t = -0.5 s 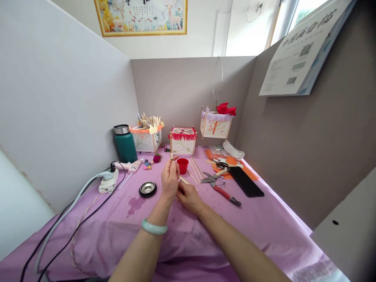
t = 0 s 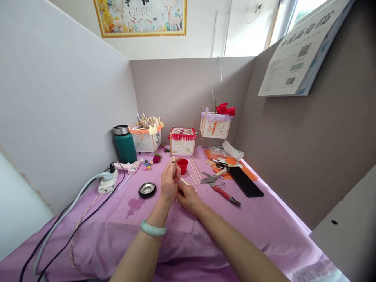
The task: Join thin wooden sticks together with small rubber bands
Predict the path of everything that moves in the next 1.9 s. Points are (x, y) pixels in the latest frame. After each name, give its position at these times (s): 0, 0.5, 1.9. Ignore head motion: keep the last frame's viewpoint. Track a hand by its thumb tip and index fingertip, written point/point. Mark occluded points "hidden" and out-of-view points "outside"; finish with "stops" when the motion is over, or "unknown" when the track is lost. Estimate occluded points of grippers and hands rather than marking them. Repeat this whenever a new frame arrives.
left hand: (174, 162)/(181, 158) (173, 161)/(180, 160) (149, 197)/(145, 178)

